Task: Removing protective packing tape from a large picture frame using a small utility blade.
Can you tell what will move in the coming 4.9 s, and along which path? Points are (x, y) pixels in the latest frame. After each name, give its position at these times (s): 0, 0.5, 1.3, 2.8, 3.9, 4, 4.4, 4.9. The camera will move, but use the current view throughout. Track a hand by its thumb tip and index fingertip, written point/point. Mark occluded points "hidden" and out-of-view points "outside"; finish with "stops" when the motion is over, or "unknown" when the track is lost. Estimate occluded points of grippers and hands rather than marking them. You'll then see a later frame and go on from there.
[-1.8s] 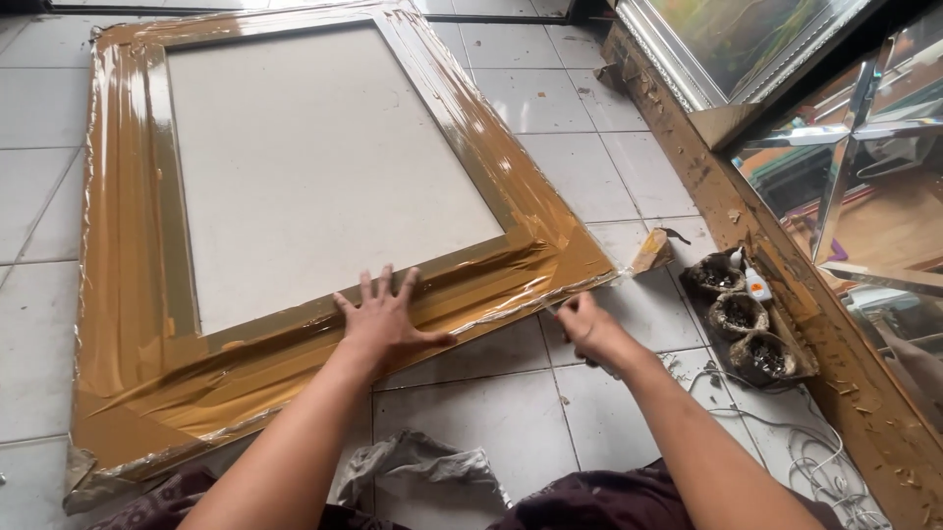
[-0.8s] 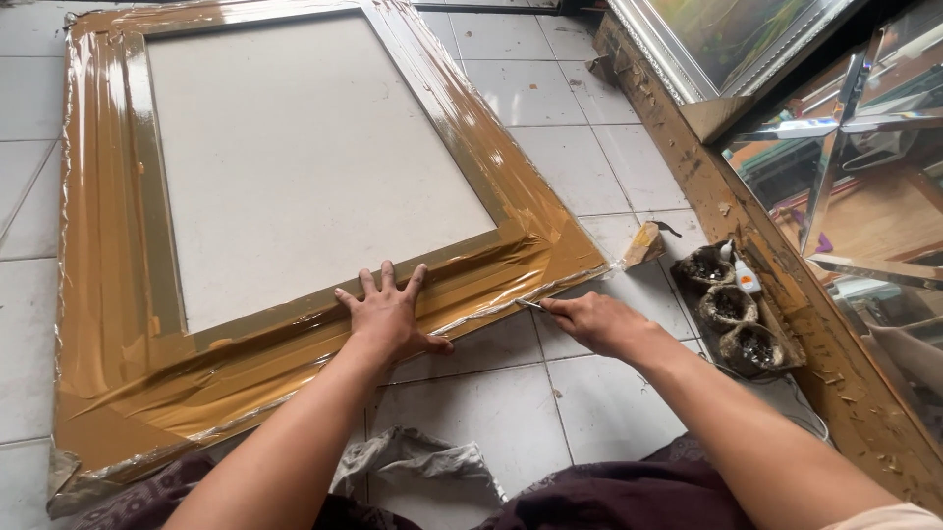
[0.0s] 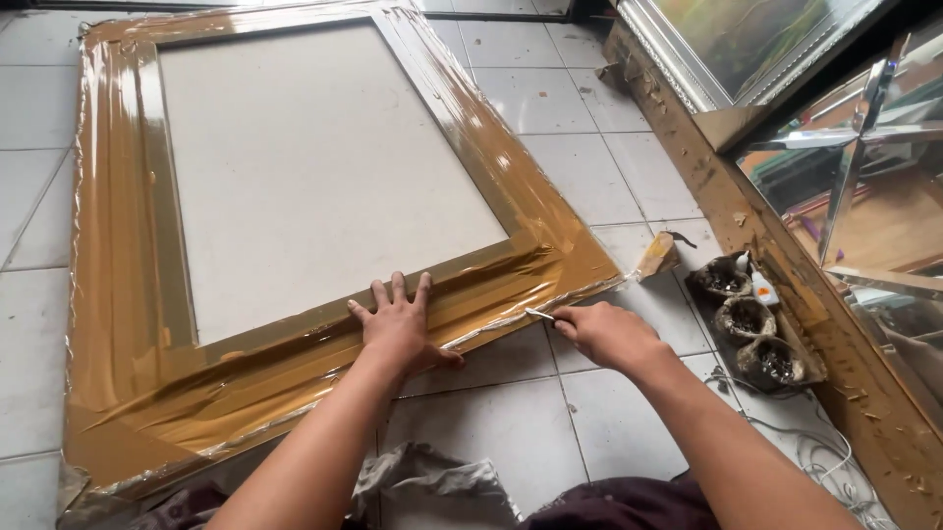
red-handled screwdriver-like blade tool: (551, 318) (558, 312) (555, 314) (552, 319) (549, 311) (548, 312) (564, 336) (536, 291)
right hand: (563, 325)/(554, 319) (570, 319)/(562, 319) (568, 318)/(563, 325) (561, 319)/(562, 341) (556, 305)/(581, 338) (553, 311)/(578, 344) (554, 283)/(553, 333) (529, 305)/(533, 299)

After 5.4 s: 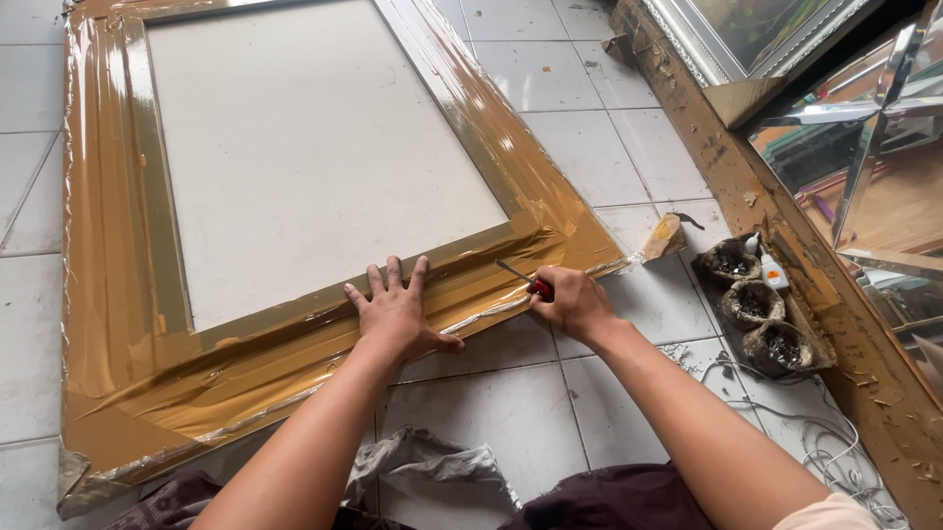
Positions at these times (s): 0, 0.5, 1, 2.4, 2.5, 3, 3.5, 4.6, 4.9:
red-handled screwdriver-like blade tool: (535, 284) (531, 280) (537, 274) (534, 277) (539, 273) (557, 264) (527, 283) (600, 303) (547, 323)
left hand: (464, 349)/(423, 263) (464, 348)/(423, 261) (465, 348)/(423, 261) (464, 347)/(424, 260) (465, 348)/(424, 260) (466, 349)/(425, 261) (465, 347)/(425, 260) (492, 319)/(493, 318) (455, 306)/(430, 351)
right hand: (534, 298)/(533, 291) (533, 291)/(531, 280) (531, 288)/(540, 289) (524, 287)/(527, 284) (526, 286)/(530, 284) (544, 272)/(551, 284) (523, 291)/(532, 288) (609, 332)/(605, 305) (556, 345)/(553, 322)

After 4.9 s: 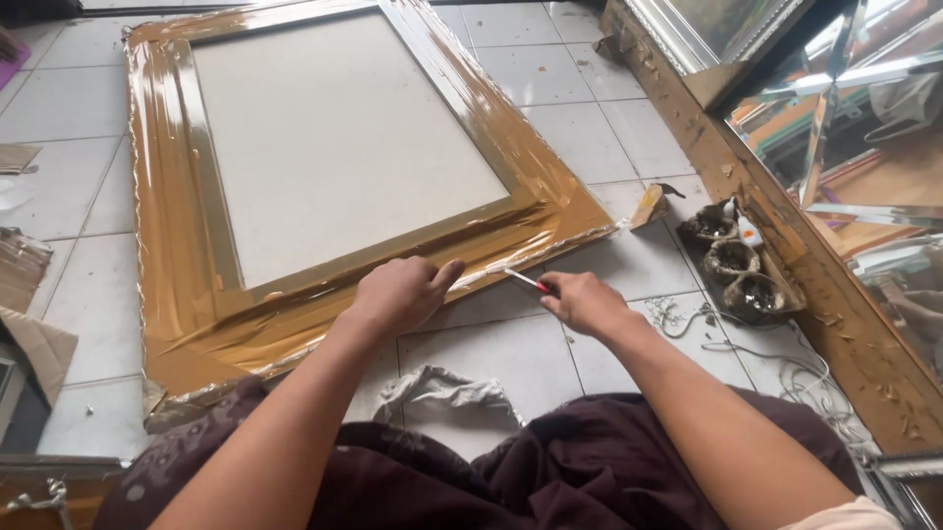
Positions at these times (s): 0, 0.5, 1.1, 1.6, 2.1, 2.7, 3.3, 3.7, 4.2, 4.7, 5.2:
red-handled screwdriver-like blade tool: (536, 284) (513, 296) (506, 292) (500, 302) (504, 316) (510, 271) (493, 264) (491, 254) (663, 294) (629, 268) (628, 311)
left hand: (453, 263)/(434, 306) (453, 319)/(416, 245) (448, 321)/(412, 243) (445, 322)/(409, 242) (444, 319)/(409, 242) (446, 323)/(410, 244) (451, 325)/(411, 244) (449, 324)/(413, 242) (459, 287)/(459, 262) (374, 232)/(369, 266) (422, 300)/(402, 318)
right hand: (545, 301)/(542, 284) (519, 299)/(522, 301) (517, 300)/(509, 298) (514, 312)/(504, 305) (507, 305)/(489, 322) (486, 278)/(491, 269) (487, 281)/(488, 276) (481, 268)/(485, 276) (662, 315)/(669, 312) (613, 276)/(604, 277) (650, 293)/(643, 298)

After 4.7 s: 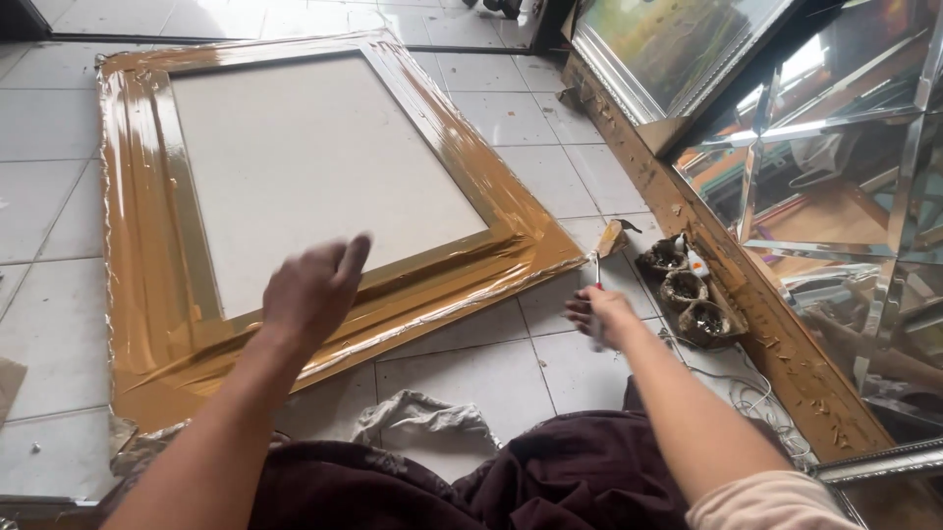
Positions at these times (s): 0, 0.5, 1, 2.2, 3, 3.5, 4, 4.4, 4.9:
red-handled screwdriver-like blade tool: (598, 286) (598, 326) (531, 306) (442, 314) (451, 322) (450, 320) (457, 325) (462, 312) (464, 337)
left hand: (367, 247)/(359, 279) (407, 314)/(387, 331) (400, 321)/(382, 333) (363, 379)/(365, 339) (340, 308)/(306, 291) (331, 317)/(323, 304) (326, 315)/(321, 301) (330, 315)/(322, 302) (338, 314)/(326, 301)
right hand: (584, 293)/(576, 294) (617, 309)/(611, 314) (524, 326)/(533, 334) (445, 328)/(447, 323) (465, 324)/(459, 322) (476, 325)/(456, 318) (469, 324)/(461, 328) (470, 314)/(479, 314) (453, 348)/(477, 366)

